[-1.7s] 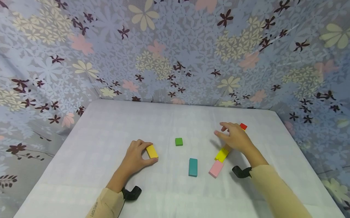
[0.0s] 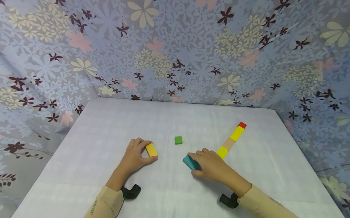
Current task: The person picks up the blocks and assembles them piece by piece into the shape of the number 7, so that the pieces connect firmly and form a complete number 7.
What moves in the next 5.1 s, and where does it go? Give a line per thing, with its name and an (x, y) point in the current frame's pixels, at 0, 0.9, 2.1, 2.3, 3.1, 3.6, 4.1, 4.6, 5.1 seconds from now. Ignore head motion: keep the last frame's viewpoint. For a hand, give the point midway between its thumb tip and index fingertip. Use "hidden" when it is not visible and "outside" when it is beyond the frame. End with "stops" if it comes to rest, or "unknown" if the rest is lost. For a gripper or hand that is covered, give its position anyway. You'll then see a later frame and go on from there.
teal rectangular block: (191, 162) (203, 142) (231, 122) stops
right hand: (194, 163) (206, 142) (236, 121) (236, 121) unknown

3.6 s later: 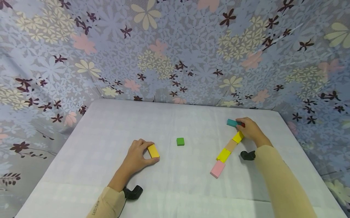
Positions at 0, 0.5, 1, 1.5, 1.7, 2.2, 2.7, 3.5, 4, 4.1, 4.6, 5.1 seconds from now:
small green square block: (180, 142) (180, 142) (180, 142) (180, 141) (188, 137) (214, 123) (222, 119) stops
right hand: (240, 122) (229, 121) (191, 137) (186, 142) (193, 138) (218, 124) (227, 120) (229, 119) (234, 129) stops

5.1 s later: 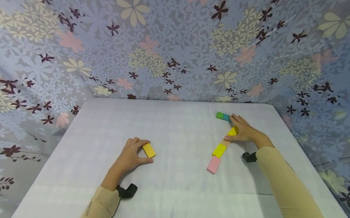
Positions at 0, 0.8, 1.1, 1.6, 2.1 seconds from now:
golden yellow rectangular block: (149, 150) (180, 127) (197, 119) (202, 116) (206, 115)
left hand: (157, 151) (186, 128) (201, 120) (205, 118) (207, 115)

